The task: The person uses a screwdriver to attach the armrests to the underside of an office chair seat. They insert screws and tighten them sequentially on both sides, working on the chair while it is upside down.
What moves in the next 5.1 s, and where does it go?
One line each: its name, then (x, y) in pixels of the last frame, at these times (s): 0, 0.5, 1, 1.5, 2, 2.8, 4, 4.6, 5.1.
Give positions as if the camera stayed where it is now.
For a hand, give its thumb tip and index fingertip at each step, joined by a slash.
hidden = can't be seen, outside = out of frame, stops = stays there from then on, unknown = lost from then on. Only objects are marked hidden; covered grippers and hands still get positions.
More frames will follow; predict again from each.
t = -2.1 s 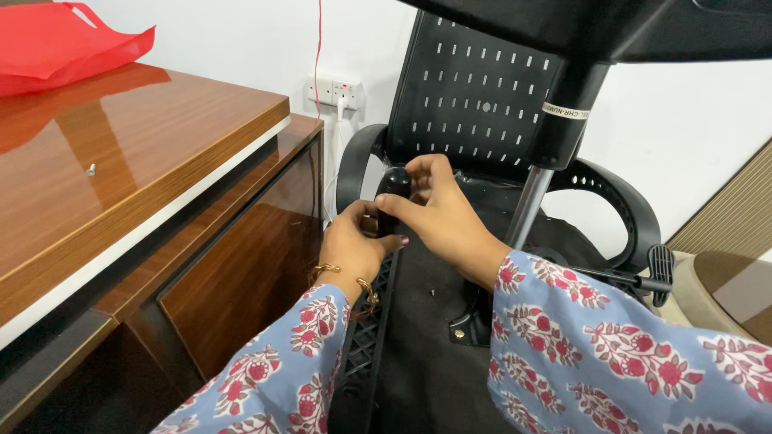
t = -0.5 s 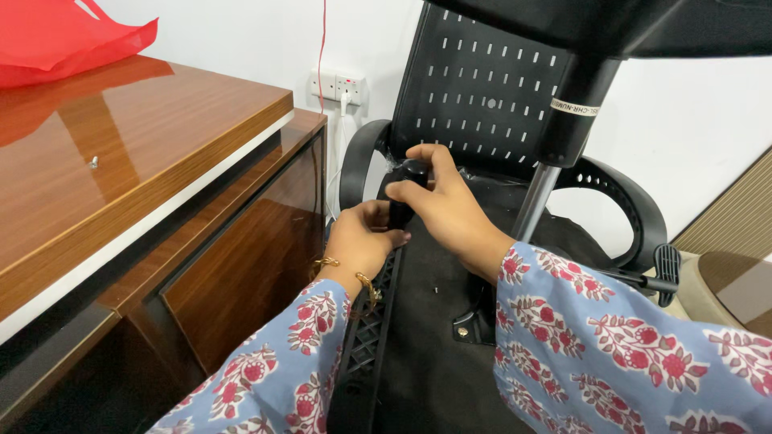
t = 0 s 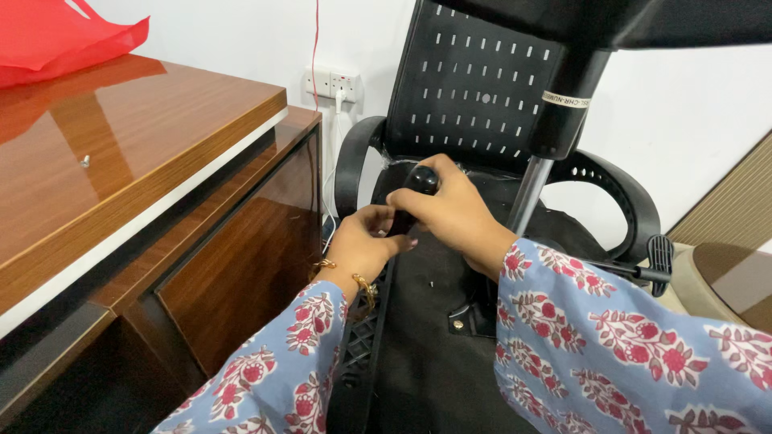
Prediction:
black-handled screwdriver: (407, 211) (469, 257) (431, 314) (431, 309) stops
left hand: (409, 245)/(392, 218) (358, 292)/(362, 274) (368, 290)/(368, 283) (372, 274)/(353, 278) (373, 273)/(356, 284) (371, 275)/(360, 278) (370, 281)/(363, 278) (374, 279)/(357, 276) (389, 263)/(387, 262)
right hand: (397, 200)/(413, 181) (495, 238)/(515, 241) (433, 353)/(445, 326) (435, 345)/(443, 320) (434, 347)/(441, 321) (435, 344)/(441, 317) (436, 346)/(443, 320) (437, 345)/(443, 320) (438, 344)/(446, 314)

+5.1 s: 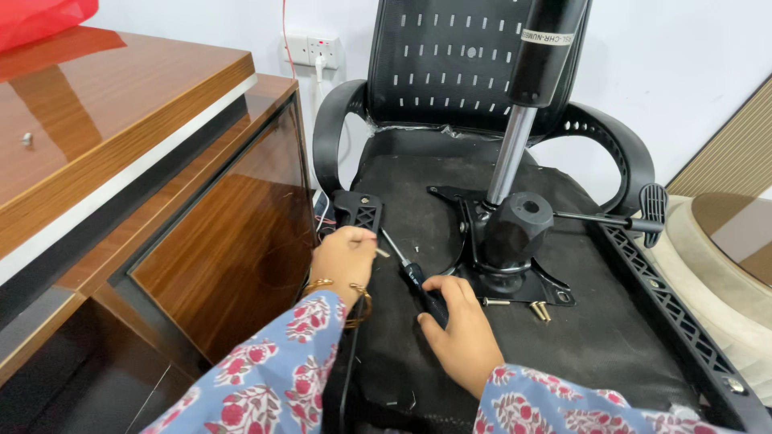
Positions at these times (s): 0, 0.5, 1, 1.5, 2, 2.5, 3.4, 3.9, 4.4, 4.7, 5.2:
black-handled screwdriver: (416, 278) (457, 291) (479, 302) (481, 304) (477, 302) (408, 207) (376, 152) (374, 152) (369, 148) (371, 146) (374, 151)
long metal screw: (380, 252) (433, 286) hidden hidden hidden (454, 290) stops
left hand: (372, 239)/(371, 238) (429, 275)/(423, 272) (459, 313)/(454, 294) (465, 319)/(457, 291) (464, 324)/(456, 295) (382, 252)/(374, 235) (375, 262)/(356, 236) stops
right hand: (423, 318)/(431, 288) (490, 302)/(487, 284) (502, 328)/(522, 318) (501, 327)/(516, 320) (500, 330)/(512, 322) (423, 210)/(422, 198) (379, 128)/(396, 117) (376, 128)/(392, 118) (363, 125)/(379, 108) (369, 128)/(388, 102) (370, 127)/(386, 113)

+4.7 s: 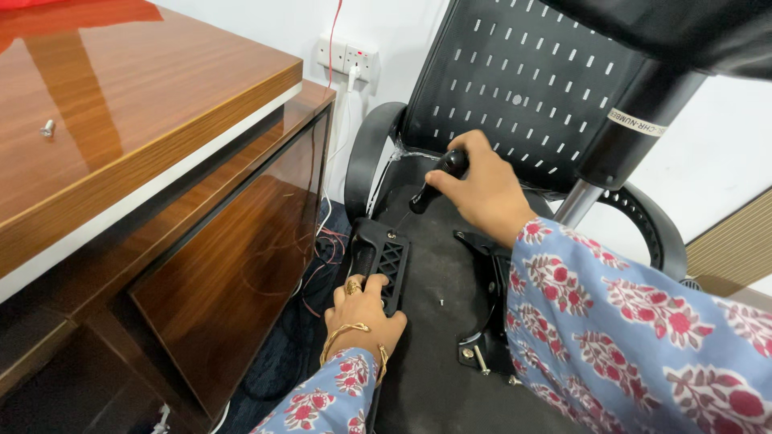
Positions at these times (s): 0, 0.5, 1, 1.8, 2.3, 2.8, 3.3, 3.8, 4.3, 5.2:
black-handled screwdriver: (428, 194) (427, 198) (435, 198) (431, 195) (426, 195) (432, 202) (425, 200) (432, 202) (426, 202) (452, 231)
right hand: (431, 176)/(455, 152) (430, 173)/(448, 160) (450, 179)/(455, 171) (435, 176)/(448, 166) (438, 179)/(427, 173) (436, 179)/(462, 175) (434, 201)/(445, 186) (429, 174)/(442, 139) (427, 166)/(460, 171) (468, 221)/(477, 230)

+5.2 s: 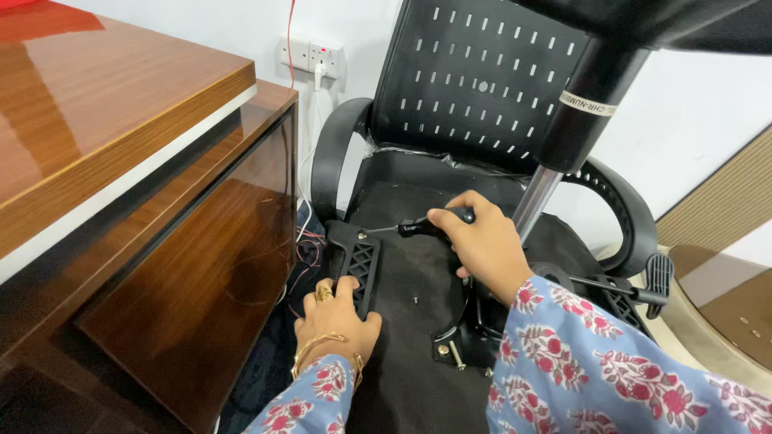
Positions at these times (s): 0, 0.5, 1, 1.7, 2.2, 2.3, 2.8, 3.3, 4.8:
black-handled screwdriver: (420, 225) (417, 268) (411, 321) (411, 316) (411, 317) (410, 313) (434, 251) (442, 202) (375, 196)
left hand: (374, 318)/(353, 285) (367, 339)/(306, 291) (316, 335)/(301, 358) (319, 387)/(310, 362) (344, 342)/(321, 326) (354, 327)/(317, 308) (372, 283)/(346, 259) (383, 279)/(362, 233) (400, 209)/(386, 190)
right hand: (433, 214)/(446, 223) (442, 273)/(447, 274) (445, 340)/(445, 334) (448, 330)/(444, 329) (445, 329)/(442, 335) (446, 322)/(446, 331) (457, 225)/(461, 231) (461, 177)/(467, 182) (380, 183)/(371, 180)

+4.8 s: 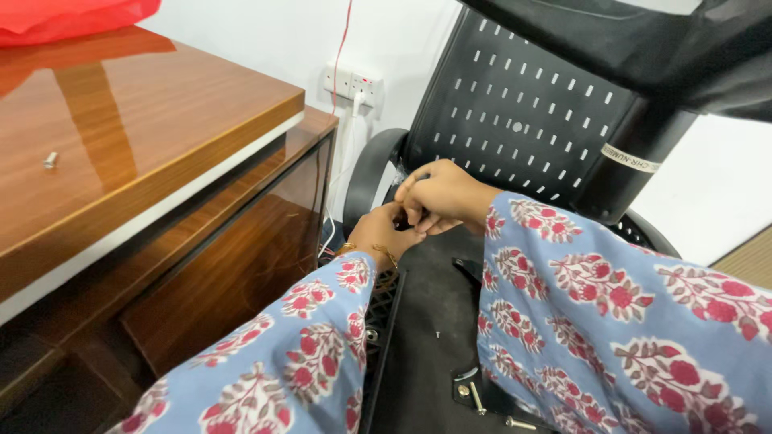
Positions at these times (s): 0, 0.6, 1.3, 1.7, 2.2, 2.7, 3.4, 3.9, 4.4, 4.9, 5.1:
black-handled screwdriver: (403, 218) (414, 206) (411, 201) (403, 205) (406, 197) (413, 211) (421, 228) (410, 221) (425, 231) (419, 221) (426, 222)
left hand: (426, 234)/(413, 214) (421, 224)/(419, 184) (425, 227)/(411, 199) (415, 231)/(415, 207) (415, 235)/(400, 211) (419, 235)/(410, 208) (429, 252)/(429, 216) (421, 246)/(404, 220) (412, 248)/(414, 209) (420, 247)/(417, 224) (420, 247)/(417, 215)
right hand: (411, 207)/(401, 203) (407, 194)/(423, 195) (403, 187)/(431, 183) (415, 214)/(407, 195) (400, 202)/(432, 210) (427, 225)/(422, 201) (432, 230)/(444, 209) (420, 236)/(404, 211) (442, 239)/(427, 209) (417, 222)/(424, 196) (430, 219)/(437, 209)

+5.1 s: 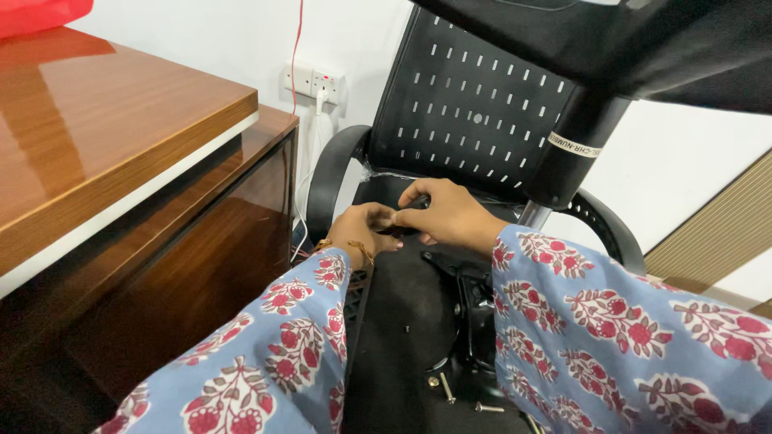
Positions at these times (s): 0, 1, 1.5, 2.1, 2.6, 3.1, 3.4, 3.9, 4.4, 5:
black-handled screwdriver: (398, 223) (390, 228) (385, 227) (384, 223) (377, 219) (385, 225) (385, 205) (363, 210) (374, 202) (380, 200)
left hand: (395, 248)/(390, 216) (368, 321)/(341, 279) (371, 322)/(342, 279) (368, 321)/(336, 281) (371, 320)/(339, 281) (374, 255)/(355, 208) (391, 241)/(378, 219) (381, 238)/(377, 216) (387, 229)/(363, 215) (396, 225)/(373, 209)
right hand: (400, 220)/(407, 209) (395, 213)/(405, 202) (384, 215)/(393, 199) (387, 216)/(395, 170) (364, 192)/(392, 182) (403, 233)/(380, 203) (368, 222)/(376, 171) (364, 220)/(366, 206) (369, 196)/(386, 174) (377, 196)/(395, 179)

